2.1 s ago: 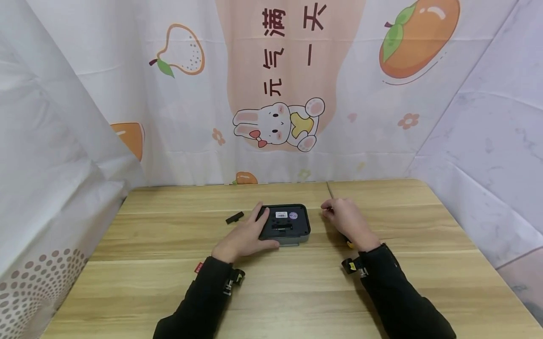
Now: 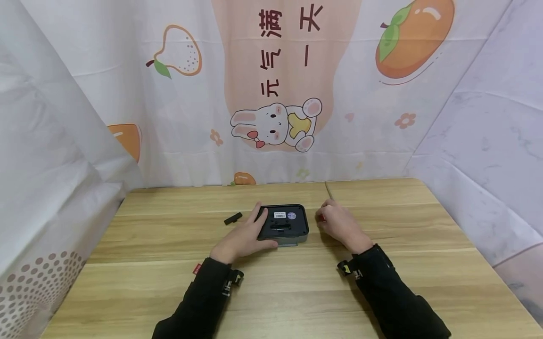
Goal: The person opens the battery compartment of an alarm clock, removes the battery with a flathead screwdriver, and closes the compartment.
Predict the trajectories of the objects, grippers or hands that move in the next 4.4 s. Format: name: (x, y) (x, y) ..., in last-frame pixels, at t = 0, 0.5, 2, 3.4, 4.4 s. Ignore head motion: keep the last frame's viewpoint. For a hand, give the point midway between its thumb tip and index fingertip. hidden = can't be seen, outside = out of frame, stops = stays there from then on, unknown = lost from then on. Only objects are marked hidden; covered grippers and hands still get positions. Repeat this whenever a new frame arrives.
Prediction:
left hand: (278, 227) (278, 227) (277, 228) (243, 222) (241, 226)
right hand: (324, 223) (323, 223) (297, 225) stops

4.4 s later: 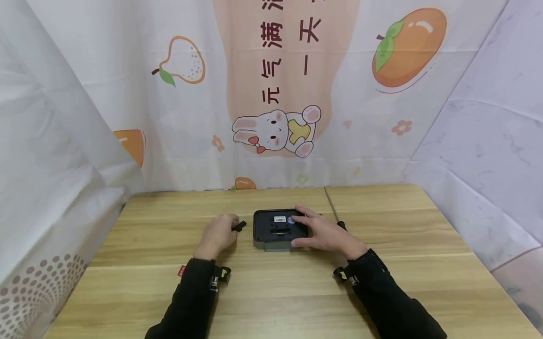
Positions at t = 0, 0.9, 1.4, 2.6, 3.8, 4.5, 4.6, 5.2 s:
black battery cover: (238, 226) (252, 220) (278, 227) (280, 228) stops
left hand: (242, 229) (261, 217) (280, 227) (280, 228) stops

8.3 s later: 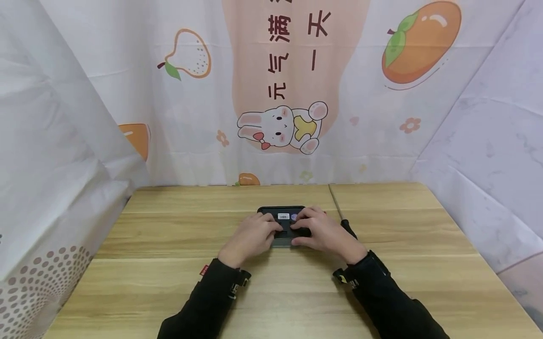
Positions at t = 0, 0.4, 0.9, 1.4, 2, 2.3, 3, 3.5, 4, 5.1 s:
left hand: (283, 233) (283, 227) (282, 227) (279, 230) (279, 230) (279, 230) (280, 231) (285, 231) (284, 233) (289, 217)
right hand: (297, 237) (300, 224) (302, 224) (305, 226) (305, 226) (304, 227) (306, 221) (306, 213) (299, 216) (293, 222)

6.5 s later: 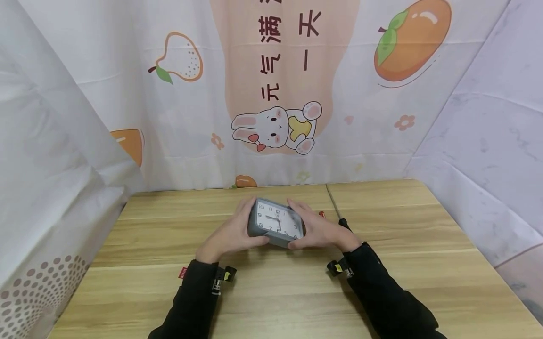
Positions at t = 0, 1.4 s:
left hand: (268, 217) (267, 229)

